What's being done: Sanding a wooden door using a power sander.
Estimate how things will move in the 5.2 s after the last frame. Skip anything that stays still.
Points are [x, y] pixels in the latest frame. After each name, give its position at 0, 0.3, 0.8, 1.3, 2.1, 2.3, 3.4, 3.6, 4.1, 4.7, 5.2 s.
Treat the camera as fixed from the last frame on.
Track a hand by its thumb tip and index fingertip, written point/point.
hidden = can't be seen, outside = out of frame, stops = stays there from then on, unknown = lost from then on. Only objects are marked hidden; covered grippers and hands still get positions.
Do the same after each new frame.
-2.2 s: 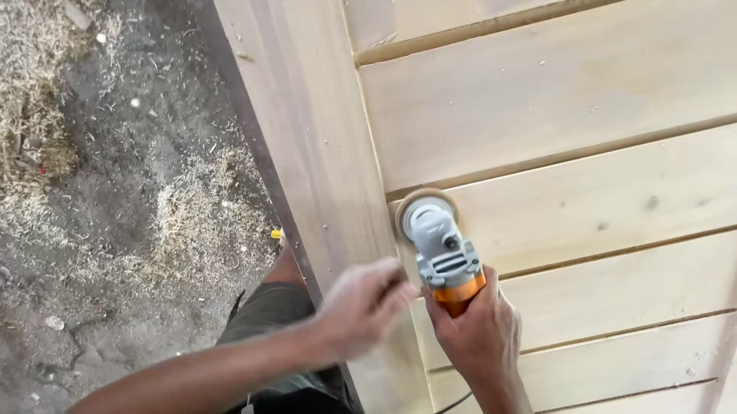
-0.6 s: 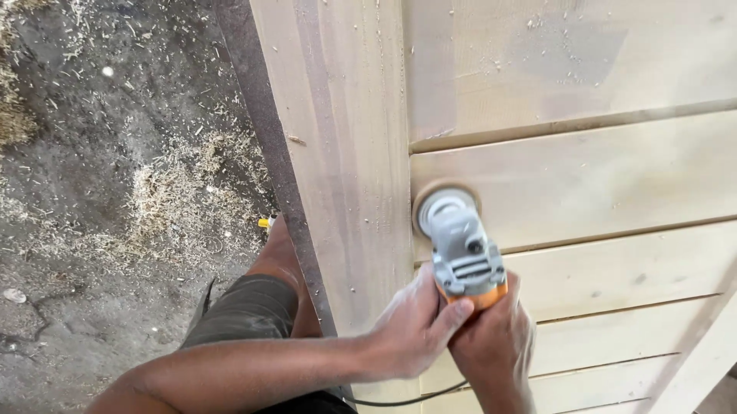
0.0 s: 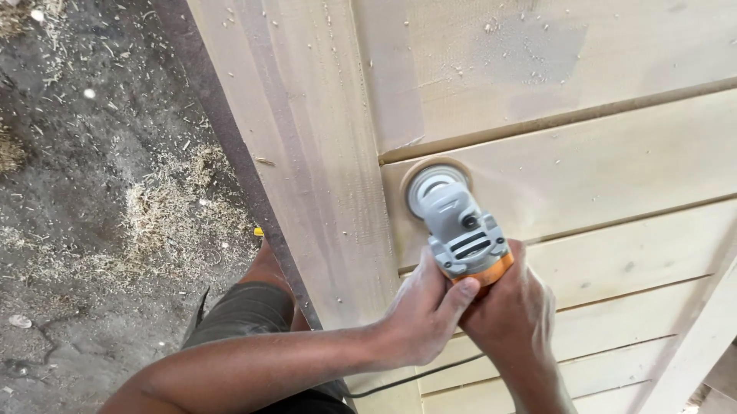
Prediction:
gray and orange corded power sander: [464, 238] [537, 222] [632, 203] outside outside outside [714, 245] [674, 262] [510, 284] [470, 306] [470, 304]
left hand: [476, 278]/[463, 246] [552, 263]/[543, 237] [652, 238]/[623, 246] outside/[711, 242] outside outside outside/[681, 286] [696, 295]/[649, 279] [519, 325]/[504, 299] [477, 348]/[479, 308] [479, 346]/[482, 308]
right hand: [448, 272]/[492, 247] [512, 253]/[560, 237] [595, 232]/[639, 213] [699, 199]/outside outside outside [665, 262]/[694, 264] [632, 281]/[665, 275] [494, 316]/[532, 297] [452, 340]/[498, 319] [463, 332]/[498, 315]

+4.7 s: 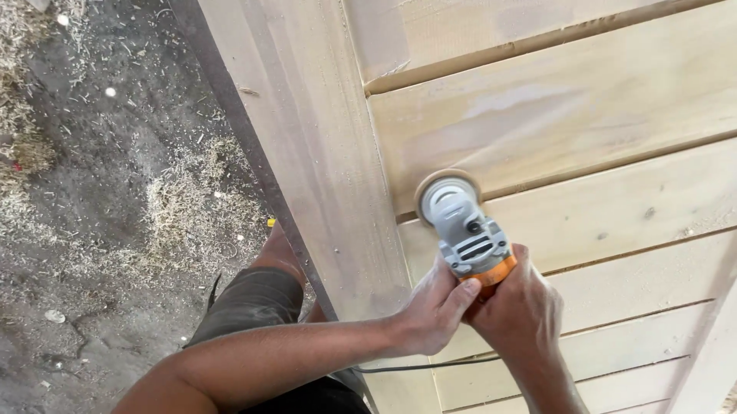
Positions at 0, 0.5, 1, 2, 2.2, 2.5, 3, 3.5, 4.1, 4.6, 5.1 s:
gray and orange corded power sander: [470, 243] [470, 241] [570, 214] outside outside outside outside outside outside outside outside
left hand: [476, 279]/[479, 244] [478, 277]/[482, 244] [579, 250]/[566, 222] outside outside outside outside outside outside/[701, 216] outside outside
right hand: [453, 282]/[501, 258] [464, 273]/[501, 253] [548, 249]/[595, 226] [727, 188]/outside outside outside outside outside [696, 213]/outside [728, 145]/outside outside

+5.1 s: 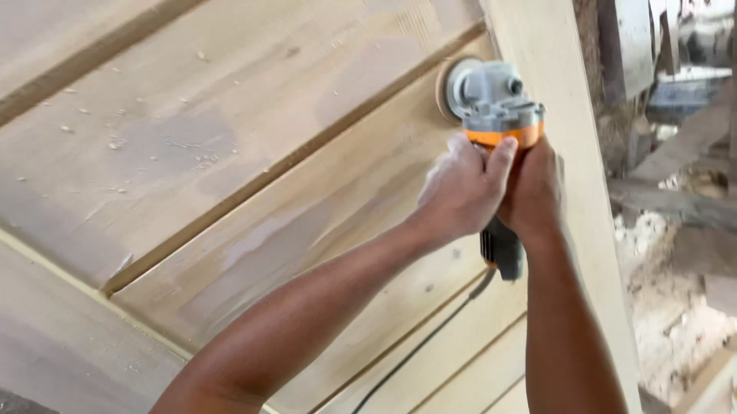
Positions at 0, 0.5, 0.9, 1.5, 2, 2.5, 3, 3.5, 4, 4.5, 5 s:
gray and orange corded power sander: [500, 116] [509, 155] [506, 122] [506, 126] [499, 191] [477, 147] [338, 237] [230, 314] [359, 214] [485, 144] [260, 277]
left hand: [519, 140]/[495, 170] [518, 174]/[486, 198] [517, 139]/[482, 174] [513, 137]/[465, 157] [506, 210]/[464, 214] [482, 167]/[455, 190] [332, 268]/[338, 259] [225, 357]/[254, 309] [356, 243]/[366, 228] [503, 155]/[501, 172] [255, 321]/[285, 300]
right hand: [483, 147]/[514, 129] [483, 182]/[506, 167] [467, 163]/[494, 146] [461, 167]/[492, 148] [471, 214]/[484, 210] [444, 185]/[471, 173] [333, 281]/[363, 250] [243, 350]/[275, 308] [356, 249]/[385, 220] [477, 188]/[490, 165] [263, 318]/[297, 281]

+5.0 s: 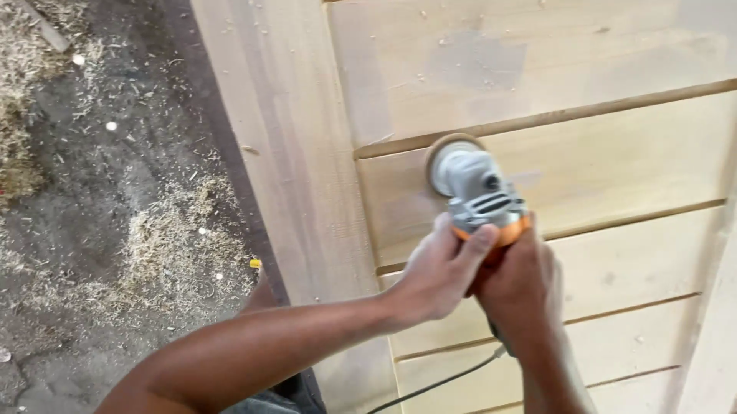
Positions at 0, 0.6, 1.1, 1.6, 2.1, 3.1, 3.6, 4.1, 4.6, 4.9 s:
gray and orange corded power sander: [485, 205] [467, 210] [582, 199] [686, 217] [466, 211] [421, 288] [446, 300] [434, 337] [488, 320] [445, 309]
left hand: [494, 233]/[492, 235] [468, 234]/[469, 223] [602, 214]/[584, 230] [726, 238]/[657, 257] [467, 245]/[454, 237] [416, 324]/[422, 298] [449, 338]/[445, 309] [432, 371]/[435, 339] [491, 356]/[488, 331] [449, 345]/[447, 310]
right hand: [464, 242]/[501, 226] [453, 248]/[496, 229] [553, 233]/[591, 216] [640, 246]/[672, 231] [447, 247]/[483, 234] [417, 320]/[453, 305] [442, 325]/[478, 309] [425, 362]/[463, 344] [472, 346]/[513, 331] [437, 336]/[475, 315]

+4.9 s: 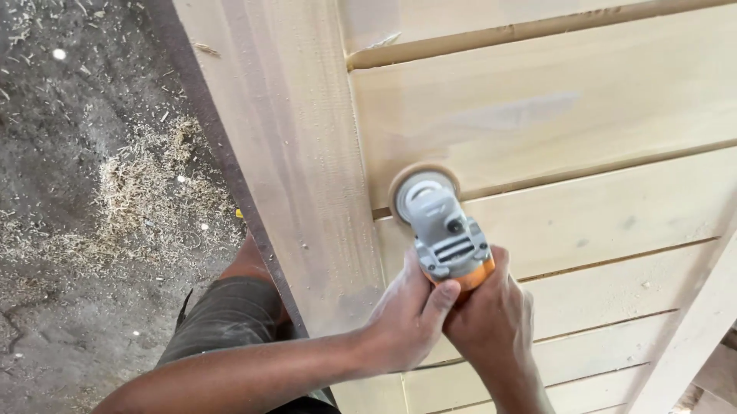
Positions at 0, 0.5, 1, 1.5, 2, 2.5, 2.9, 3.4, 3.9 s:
gray and orange corded power sander: [449, 245] [485, 207] [572, 201] [481, 204] [435, 200] [574, 149] [531, 173] [531, 180] [626, 156]
left hand: [455, 282]/[452, 246] [494, 243]/[489, 214] [588, 231]/[577, 215] [491, 242]/[486, 209] [444, 237]/[438, 207] [592, 174]/[577, 165] [545, 203]/[538, 187] [546, 211]/[529, 184] [655, 181]/[630, 174]
right hand: [438, 275]/[481, 253] [483, 235]/[522, 216] [539, 229]/[583, 211] [466, 234]/[509, 214] [429, 231]/[476, 214] [538, 183]/[575, 169] [503, 208]/[543, 192] [511, 212]/[560, 193] [577, 194]/[633, 174]

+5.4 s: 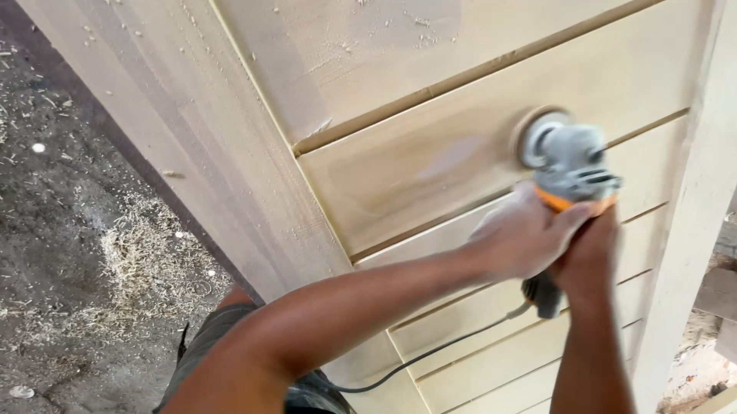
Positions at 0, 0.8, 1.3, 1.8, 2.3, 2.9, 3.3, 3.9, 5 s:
gray and orange corded power sander: [575, 178] [507, 223] [675, 142] [533, 171] [627, 133] [371, 181] [357, 167] [331, 94] [316, 77]
left hand: [595, 204]/[566, 207] [520, 254]/[503, 227] [710, 153]/[623, 155] [561, 196]/[560, 172] [652, 155]/[605, 164] [367, 204]/[369, 192] [346, 186]/[355, 176] [310, 101]/[332, 103] [287, 87]/[325, 85]
right hand: [547, 207]/[573, 187] [497, 249]/[534, 229] [647, 160]/[666, 148] [526, 211]/[555, 180] [667, 141]/[627, 133] [364, 224]/[405, 188] [349, 211]/[395, 185] [325, 142]/[374, 114] [319, 126]/[363, 100]

